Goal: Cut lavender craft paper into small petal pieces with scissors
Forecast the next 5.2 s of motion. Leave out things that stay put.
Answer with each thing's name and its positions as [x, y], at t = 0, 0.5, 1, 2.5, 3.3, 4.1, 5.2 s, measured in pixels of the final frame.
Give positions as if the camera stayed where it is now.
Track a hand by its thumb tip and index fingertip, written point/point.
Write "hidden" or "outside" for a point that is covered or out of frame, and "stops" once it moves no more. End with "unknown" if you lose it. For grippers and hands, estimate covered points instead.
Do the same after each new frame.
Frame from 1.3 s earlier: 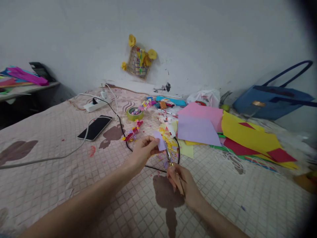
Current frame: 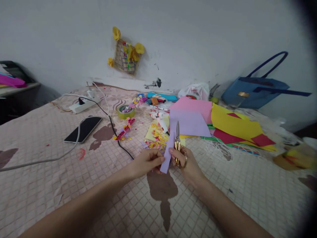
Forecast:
gold-handled scissors: [178, 145] [183, 142] [182, 142] [174, 150] [178, 148] [170, 152] [166, 158]
lavender paper strip: [167, 156] [168, 153] [168, 155] [163, 155] [162, 149] [158, 142] [152, 136]
left hand: [168, 159]/[165, 164] [168, 162]/[162, 165] [168, 162]/[162, 166] [159, 153]/[167, 155] [163, 152]/[158, 156] [159, 146]/[157, 151] [153, 138]/[150, 143]
right hand: [170, 149]/[173, 156] [176, 143]/[178, 153] [175, 144]/[178, 153] [167, 155]/[172, 162] [168, 153]/[170, 158] [159, 158]/[163, 162] [163, 157]/[161, 169]

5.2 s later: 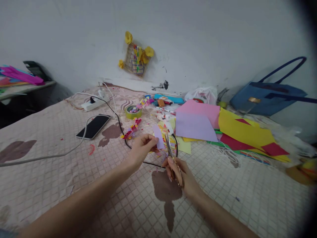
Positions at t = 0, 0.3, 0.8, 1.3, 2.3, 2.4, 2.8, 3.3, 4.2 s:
gold-handled scissors: [172, 159] [171, 162] [168, 164] [168, 163] [168, 162] [168, 162] [168, 162] [168, 162] [182, 146]
lavender paper strip: [158, 137] [157, 136] [155, 134] [155, 135] [154, 134] [154, 134] [154, 134] [154, 134] [170, 157]
left hand: [160, 139]/[157, 143] [158, 138]/[155, 143] [156, 136]/[153, 141] [156, 136]/[154, 141] [155, 136]/[153, 141] [155, 136]/[153, 141] [155, 136]/[153, 140] [156, 136]/[154, 141] [173, 159]/[168, 163]
right hand: [169, 158]/[166, 170] [166, 161]/[167, 172] [163, 162]/[165, 173] [163, 160]/[166, 172] [163, 160]/[166, 172] [163, 160]/[165, 172] [163, 161]/[165, 173] [163, 162]/[166, 173] [177, 148]/[180, 159]

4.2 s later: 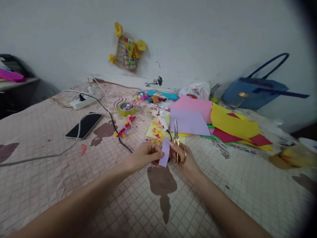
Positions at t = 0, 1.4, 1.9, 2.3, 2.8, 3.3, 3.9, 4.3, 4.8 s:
lavender paper strip: [165, 152] [167, 147] stops
left hand: [168, 154]/[163, 158] [166, 155]/[161, 151] [165, 153]/[161, 147] [165, 150]/[161, 147] [168, 154]/[165, 160] [168, 154]/[164, 160] [166, 151]/[164, 159] stops
right hand: [171, 143]/[175, 154] [170, 146]/[174, 157] [168, 147]/[173, 159] [166, 150]/[171, 159] [167, 150]/[171, 158] [168, 148]/[172, 160] [168, 148]/[172, 157] stops

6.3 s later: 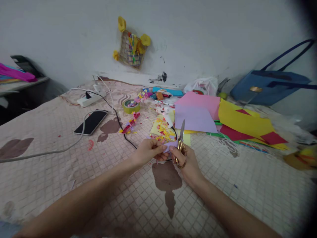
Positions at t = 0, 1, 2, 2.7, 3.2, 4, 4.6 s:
gold-handled scissors: [180, 143] [174, 151] [171, 154] [171, 155] [178, 145] [176, 146] [181, 143]
lavender paper strip: [170, 145] [161, 126] [165, 134] [165, 134] [167, 142] stops
left hand: [170, 148]/[168, 154] [156, 129]/[155, 134] [161, 136]/[159, 140] [161, 135]/[159, 140] [168, 146]/[164, 152] [167, 149]/[164, 151] [171, 153]/[166, 155]
right hand: [171, 147]/[173, 153] [171, 149]/[168, 162] [167, 152]/[168, 166] [166, 153]/[170, 166] [168, 149]/[169, 153] [168, 151]/[170, 155] [172, 146]/[174, 154]

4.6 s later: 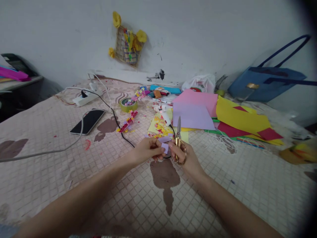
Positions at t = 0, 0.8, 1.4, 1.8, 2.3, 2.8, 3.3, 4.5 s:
gold-handled scissors: [178, 141] [178, 141] [168, 152] [168, 151] [168, 151] [168, 151] [167, 152] [172, 148]
lavender paper strip: [165, 139] [165, 139] [154, 130] [155, 131] [157, 134] [158, 135] [157, 135] [161, 140]
left hand: [168, 151]/[163, 153] [168, 149]/[164, 151] [153, 131]/[152, 133] [155, 132]/[154, 134] [159, 136]/[158, 140] [158, 137]/[157, 141] [158, 137]/[156, 141] [158, 140]/[156, 142]
right hand: [170, 144]/[171, 152] [169, 144]/[171, 152] [172, 148]/[164, 168] [172, 147]/[165, 168] [171, 147]/[164, 168] [172, 148]/[167, 167] [170, 151]/[167, 168] [173, 147]/[170, 163]

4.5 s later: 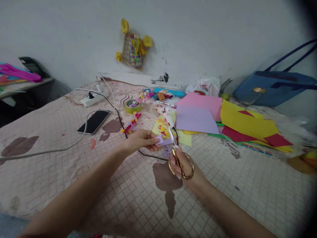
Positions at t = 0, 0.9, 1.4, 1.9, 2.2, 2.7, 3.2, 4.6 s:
gold-handled scissors: [175, 150] [183, 144] [184, 143] [183, 143] [182, 144] stops
lavender paper strip: [164, 141] [170, 141] stops
left hand: [161, 142]/[159, 144] [166, 144]/[165, 142] [167, 153]/[171, 146] [171, 155]/[172, 153] [172, 154]/[170, 153] [173, 152]/[169, 149] [172, 151]/[168, 149] [172, 151]/[170, 154]
right hand: [176, 150]/[172, 165] [177, 146]/[180, 155] [176, 149]/[179, 155] [175, 149]/[177, 155] stops

